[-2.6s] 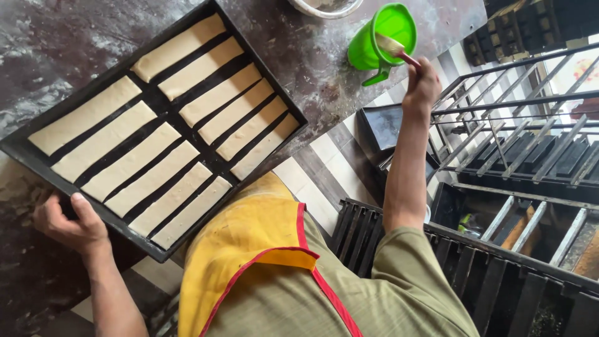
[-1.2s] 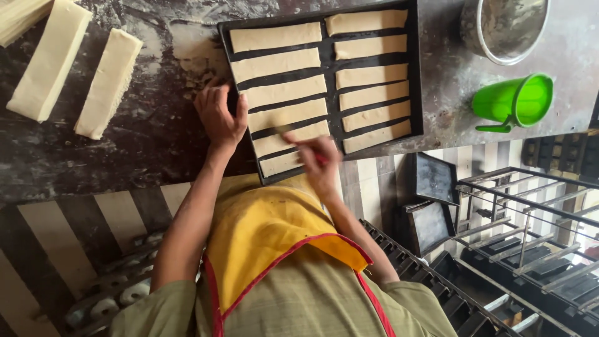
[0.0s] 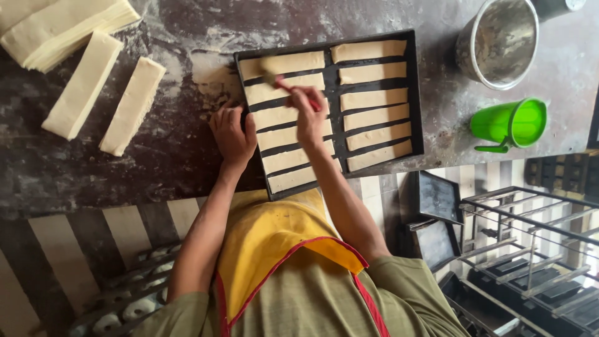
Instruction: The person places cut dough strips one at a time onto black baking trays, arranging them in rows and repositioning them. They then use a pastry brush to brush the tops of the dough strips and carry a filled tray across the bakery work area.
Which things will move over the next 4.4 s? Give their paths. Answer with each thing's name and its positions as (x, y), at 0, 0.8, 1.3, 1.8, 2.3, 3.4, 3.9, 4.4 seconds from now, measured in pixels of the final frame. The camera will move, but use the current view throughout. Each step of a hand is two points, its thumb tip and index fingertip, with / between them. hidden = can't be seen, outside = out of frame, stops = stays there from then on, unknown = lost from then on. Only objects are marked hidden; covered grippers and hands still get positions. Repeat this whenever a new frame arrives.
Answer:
black baking tray: (329, 110) (338, 108) (338, 107) (339, 105) (337, 107) (347, 137) (344, 123) (284, 295)
red-handled pastry brush: (284, 84) (355, 104) (359, 133) (384, 120) (536, 146) hidden hidden hidden
left hand: (250, 113)/(243, 107) (256, 114)/(249, 108) (259, 115)/(252, 108) (259, 113)/(250, 111) (261, 117)/(253, 116) (280, 189)/(269, 164) (274, 162)/(255, 129) outside
right hand: (298, 90)/(293, 91) (380, 118)/(379, 117) (385, 139)/(385, 140) (405, 132)/(404, 128) (546, 166)/(543, 156) (387, 171)/(380, 163) unknown

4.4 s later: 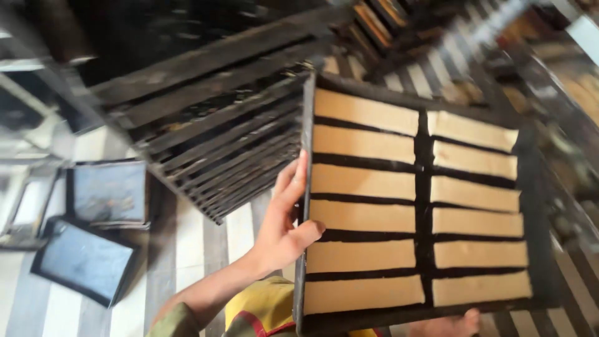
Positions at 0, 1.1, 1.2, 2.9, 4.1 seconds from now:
black baking tray: (423, 206) hidden outside outside hidden

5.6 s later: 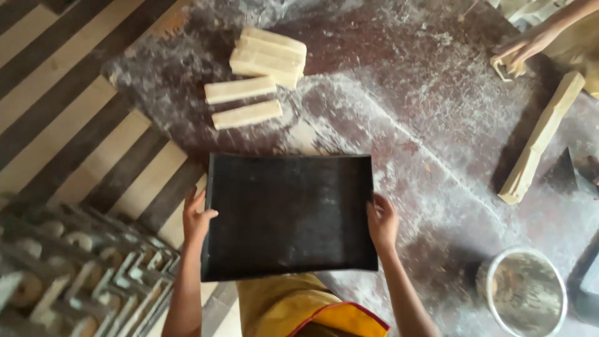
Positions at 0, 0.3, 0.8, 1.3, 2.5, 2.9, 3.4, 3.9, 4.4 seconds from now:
black baking tray: (290, 215) (280, 203) (269, 196) (278, 185) stops
narrow stack of dough strips: (241, 90) (241, 90) (234, 92) (210, 80) (328, 239) (320, 232) (324, 219) (330, 211) (332, 192)
left hand: (214, 213)/(204, 190) (210, 191)/(202, 164) (206, 180)/(197, 158) (195, 79)/(203, 74) (308, 236)/(306, 229) (317, 228)/(317, 225) (305, 221)/(305, 212) (308, 210)/(309, 203) (308, 188)/(307, 181)
right hand: (368, 204)/(370, 194) (279, 99)/(281, 94) (252, 88)/(262, 82) (219, 78)/(221, 67) (356, 240)/(349, 235) (345, 245)/(341, 231) (347, 227)/(351, 219) (356, 216)/(358, 212) (358, 198)/(361, 195)

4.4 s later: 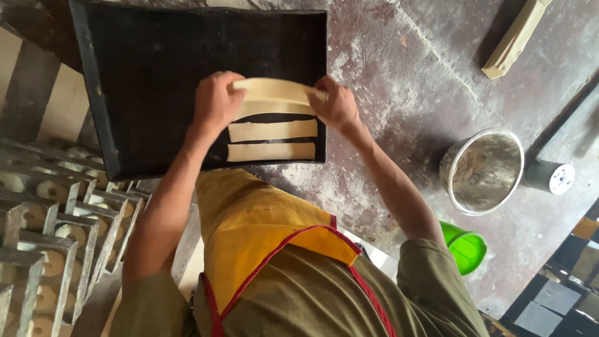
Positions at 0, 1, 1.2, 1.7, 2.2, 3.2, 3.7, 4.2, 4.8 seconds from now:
black baking tray: (204, 89) (204, 89) (204, 89) (204, 89) (204, 89) (236, 102) (235, 96) (242, 98) (266, 98)
narrow stack of dough strips: (278, 93) (272, 30) hidden hidden hidden hidden hidden hidden hidden
left hand: (244, 90)/(242, 80) (236, 31)/(232, 27) (240, 47)/(230, 28) (245, 60)/(233, 32) (238, 116)/(236, 95) (139, 100)/(121, 63) (140, 86)/(126, 48) (143, 84)/(128, 46) outside
right hand: (315, 95)/(318, 91) (314, 35)/(314, 35) (314, 42)/(311, 36) (297, 62)/(299, 42) (298, 115)/(296, 97) outside outside outside outside

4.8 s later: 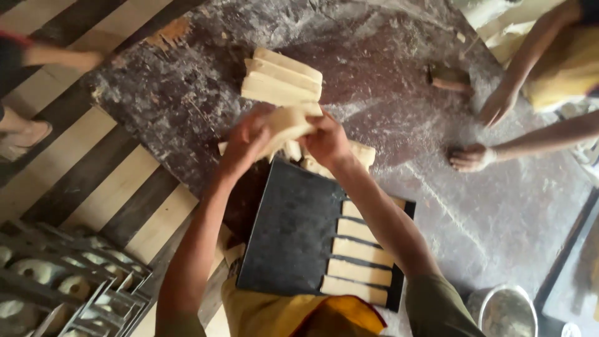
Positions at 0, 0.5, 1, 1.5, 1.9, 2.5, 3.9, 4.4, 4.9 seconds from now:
narrow stack of dough strips: (285, 127) (302, 262) (288, 273) (287, 277) (290, 279) (297, 264) (304, 240) (309, 224) (308, 206)
left hand: (264, 131)/(264, 112) (291, 260)/(286, 250) (269, 273)/(269, 262) (272, 276)/(272, 265) (260, 271)/(262, 266) (275, 259)/(275, 248) (275, 229)/(276, 225) (286, 215)/(285, 212) (281, 195)/(279, 196)
right hand: (312, 118)/(303, 104) (327, 265)/(326, 254) (319, 281)/(317, 269) (310, 292)/(307, 271) (314, 289)/(307, 270) (319, 277)/(317, 264) (324, 246)/(333, 240) (332, 232)/(337, 225) (332, 213)/(336, 207)

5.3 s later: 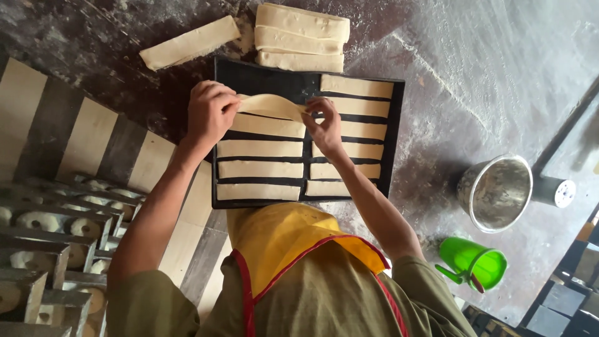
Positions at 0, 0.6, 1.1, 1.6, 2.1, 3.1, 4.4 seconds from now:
black baking tray: (308, 136) (308, 136) (308, 136) (308, 136) (311, 137) (363, 177) (377, 187)
red-handled pastry brush: (476, 283) (476, 283) (476, 283) (476, 283) (476, 283) (482, 277) (420, 197)
left hand: (238, 98)/(235, 100) (250, 100)/(248, 92) (245, 105)/(241, 86) (240, 106)/(238, 83) (226, 120)/(239, 96) (328, 153)/(346, 137) (321, 170)/(337, 147)
right hand: (305, 115)/(308, 111) (300, 106)/(299, 95) (290, 109)/(290, 92) (293, 111)/(293, 91) (390, 163)/(403, 153) (494, 285)/(499, 287) (441, 222)/(441, 212)

